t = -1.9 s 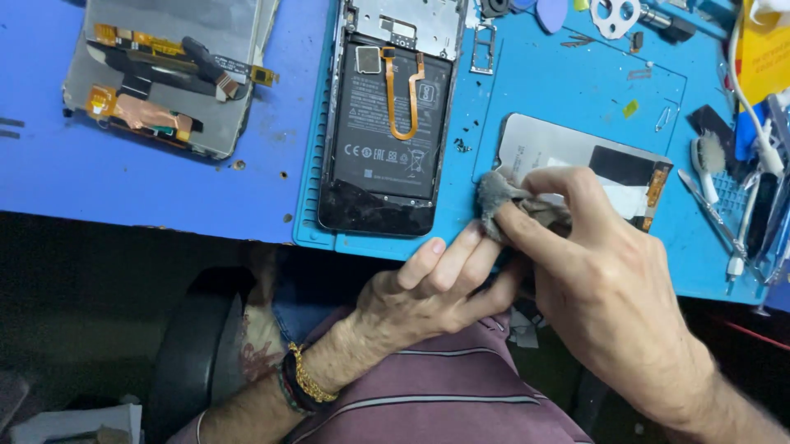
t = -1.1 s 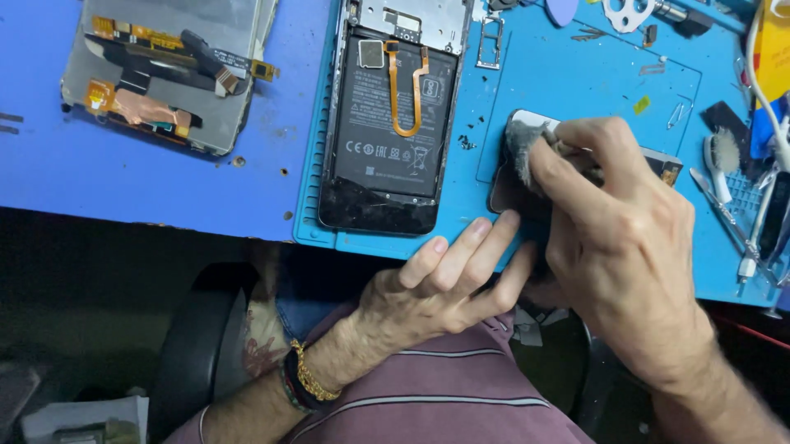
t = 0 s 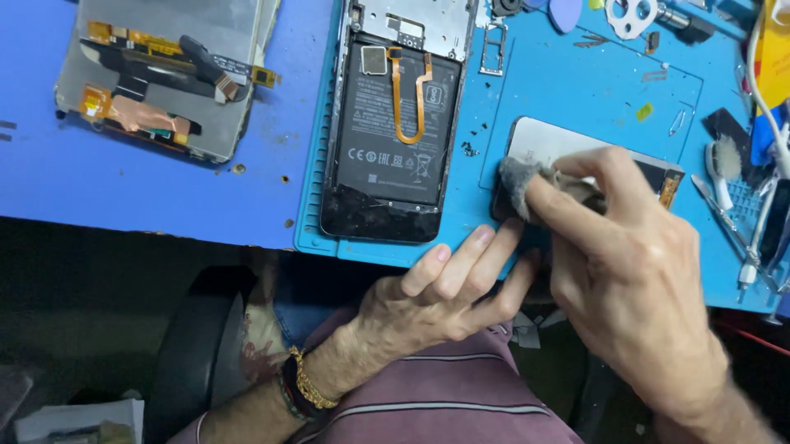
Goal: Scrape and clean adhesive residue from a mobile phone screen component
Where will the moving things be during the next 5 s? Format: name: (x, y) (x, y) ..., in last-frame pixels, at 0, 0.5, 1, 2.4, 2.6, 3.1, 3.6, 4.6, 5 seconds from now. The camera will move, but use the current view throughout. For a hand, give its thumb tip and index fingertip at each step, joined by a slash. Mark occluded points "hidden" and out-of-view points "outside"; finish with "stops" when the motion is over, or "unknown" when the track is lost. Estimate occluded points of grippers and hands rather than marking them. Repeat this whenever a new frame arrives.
grey cleaning cloth: (528, 183) (534, 201) (541, 217) (598, 179) (578, 278) (569, 257) (540, 245) (530, 246) (575, 252)
silver phone screen panel with white tape label: (585, 163) (599, 171) (601, 183) (599, 219) (601, 215) (593, 218) (594, 211) (590, 205) (597, 211)
left hand: (517, 283)/(525, 257) (514, 283)/(529, 260) (516, 270)/(536, 259) (516, 267)/(541, 276) (513, 269)/(533, 275) (490, 291)/(529, 292) (518, 282)/(530, 289) (508, 284)/(528, 285) (499, 286)/(530, 285)
right hand: (567, 195)/(529, 174) (574, 223)/(532, 197) (592, 247)/(546, 211) (633, 200)/(603, 196) (620, 280)/(583, 267) (612, 278)/(571, 259) (593, 265)/(543, 255) (568, 269)/(537, 263) (613, 281)/(569, 261)

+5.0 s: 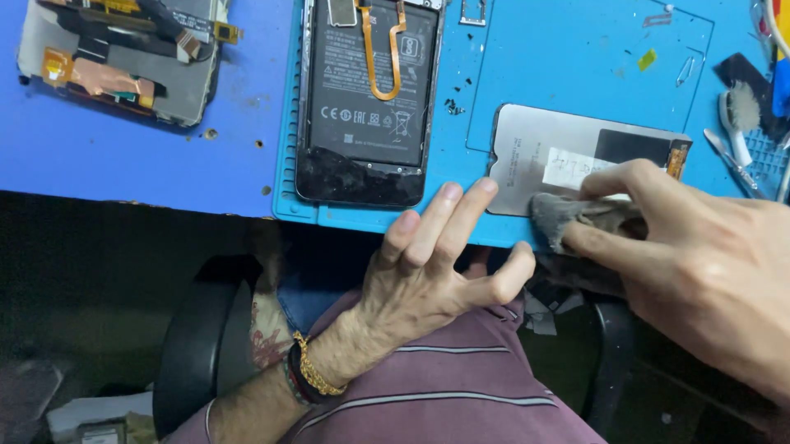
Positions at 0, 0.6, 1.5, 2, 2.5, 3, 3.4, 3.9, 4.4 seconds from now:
grey cleaning cloth: (570, 218) (556, 213) (521, 183) (527, 146) (530, 163) (532, 189) (525, 161) (524, 129) (528, 124)
left hand: (487, 253)/(519, 251) (493, 251)/(516, 248) (510, 254)/(522, 248) (508, 249)/(523, 248) (511, 251)/(524, 246) (498, 247)/(520, 246) (511, 253)/(521, 247) (503, 246)/(521, 249) (498, 245)/(524, 249)
right hand: (611, 246)/(563, 227) (595, 241)/(544, 225) (583, 225)/(533, 205) (580, 205)/(540, 183) (573, 206)/(534, 173) (574, 218)/(530, 185) (572, 212)/(532, 182) (570, 188)/(530, 166) (566, 196)/(527, 168)

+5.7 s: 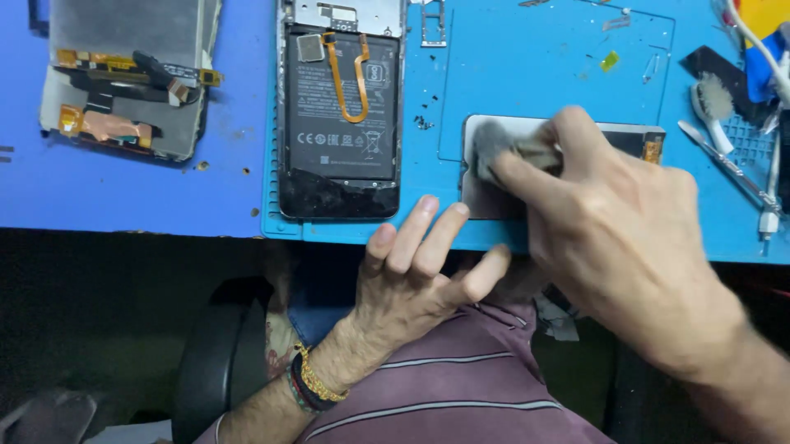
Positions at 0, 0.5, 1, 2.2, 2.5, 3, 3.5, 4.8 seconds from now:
grey cleaning cloth: (504, 144) (518, 175) (524, 190) (514, 165) (501, 202) (488, 179) (484, 164) (520, 206)
left hand: (488, 247)/(501, 250) (490, 245)/(500, 250) (491, 245)/(501, 249) (484, 248)/(499, 249) (481, 245)/(499, 249) (478, 245)/(498, 251) (483, 245)/(500, 250) (454, 250)/(465, 264)
right hand: (541, 202)/(513, 184) (567, 212)/(521, 189) (563, 221)/(525, 197) (547, 229)/(518, 200) (539, 245)/(513, 216) (521, 228)/(490, 201) (513, 226)/(489, 199) (569, 247)/(540, 232)

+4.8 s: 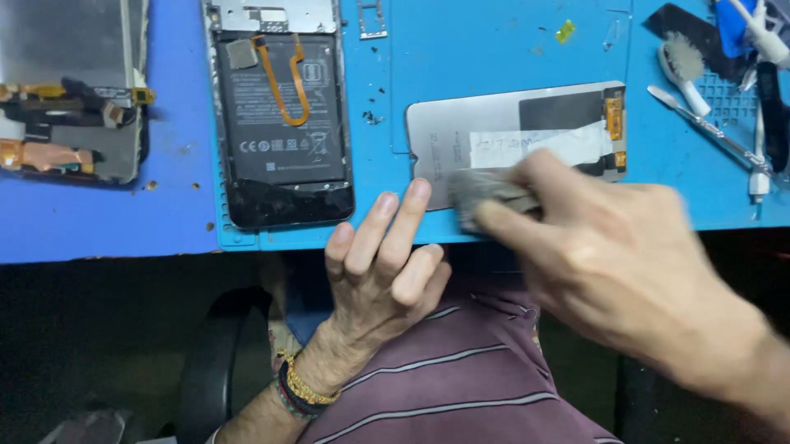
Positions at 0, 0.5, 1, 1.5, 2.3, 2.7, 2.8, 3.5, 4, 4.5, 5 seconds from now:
grey cleaning cloth: (481, 194) (538, 194) (551, 191) (505, 214) (526, 216) (529, 215) (532, 214) (521, 217) (498, 217) (519, 211) (611, 199)
silver phone screen panel with white tape label: (516, 144) (516, 147) (513, 144) (510, 144) (496, 153) (495, 148) (497, 150) (505, 149) (497, 147) (501, 143) (502, 143)
left hand: (420, 245)/(428, 258) (421, 243)/(444, 210) (422, 239)/(443, 211) (416, 240)/(436, 214) (447, 219)/(445, 205) (454, 212)/(444, 207) (452, 212)/(444, 208) (449, 215)/(443, 208) (446, 218)/(441, 209) (441, 223)/(440, 209) (439, 221)/(443, 210)
right hand: (535, 231)/(504, 218) (563, 233)/(524, 210) (575, 225)/(538, 209) (557, 239)/(521, 228) (547, 225)/(510, 214) (545, 225)/(508, 215) (547, 228)/(512, 217) (551, 231)/(514, 221) (540, 229)/(505, 223) (543, 225)/(507, 213) (633, 229)/(596, 199)

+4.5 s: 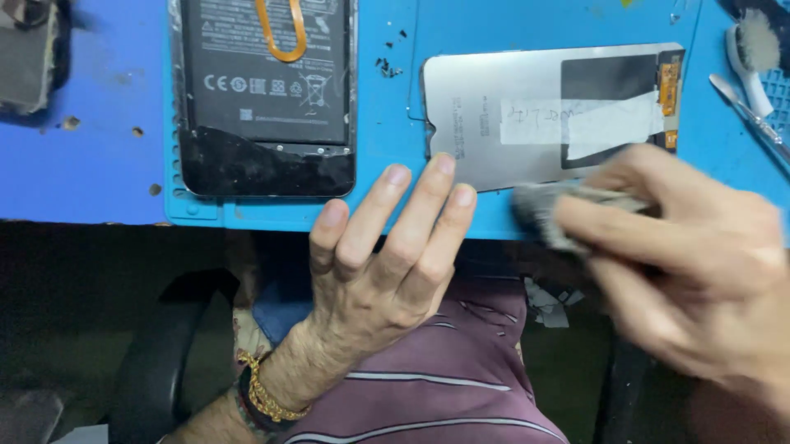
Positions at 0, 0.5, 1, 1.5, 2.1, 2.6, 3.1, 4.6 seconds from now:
grey cleaning cloth: (558, 207) (660, 203) (607, 195) (569, 203) (579, 231) (686, 185) (739, 235) (689, 235)
silver phone screen panel with white tape label: (553, 117) (551, 119) (565, 119) (560, 119) (564, 121) (547, 123) (547, 133) (577, 146)
left hand: (459, 214)/(465, 195) (456, 211)/(467, 197) (427, 234)/(473, 200) (435, 239)/(470, 201) (437, 236)/(468, 203) (459, 243)/(461, 211) (461, 248)/(452, 222) (631, 214)/(673, 109)
right hand: (585, 227)/(543, 209) (684, 241)/(642, 201) (637, 219)/(616, 201) (632, 237)/(593, 210) (634, 253)/(577, 235) (700, 235)/(679, 197) (738, 310)/(719, 246) (704, 277)/(659, 242)

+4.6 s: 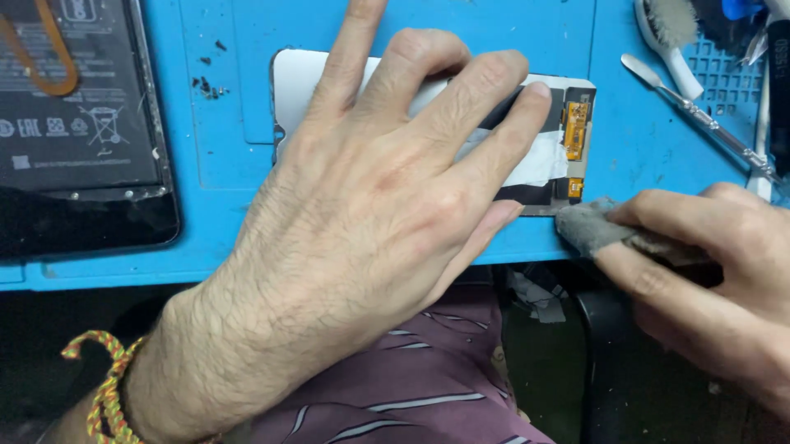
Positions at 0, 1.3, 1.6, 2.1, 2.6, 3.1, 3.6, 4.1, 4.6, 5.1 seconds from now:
grey cleaning cloth: (607, 229) (629, 221) (624, 224) (628, 222) (619, 221) (623, 218) (606, 218) (588, 218) (584, 213) (578, 212)
right hand: (628, 277)/(574, 239) (636, 247)/(603, 223) (634, 252)/(600, 228) (635, 248)/(604, 222) (625, 252)/(586, 223) (629, 245)/(594, 220) (621, 245)/(591, 225) (614, 243)/(580, 225) (616, 241)/(578, 222) (612, 243)/(571, 222)

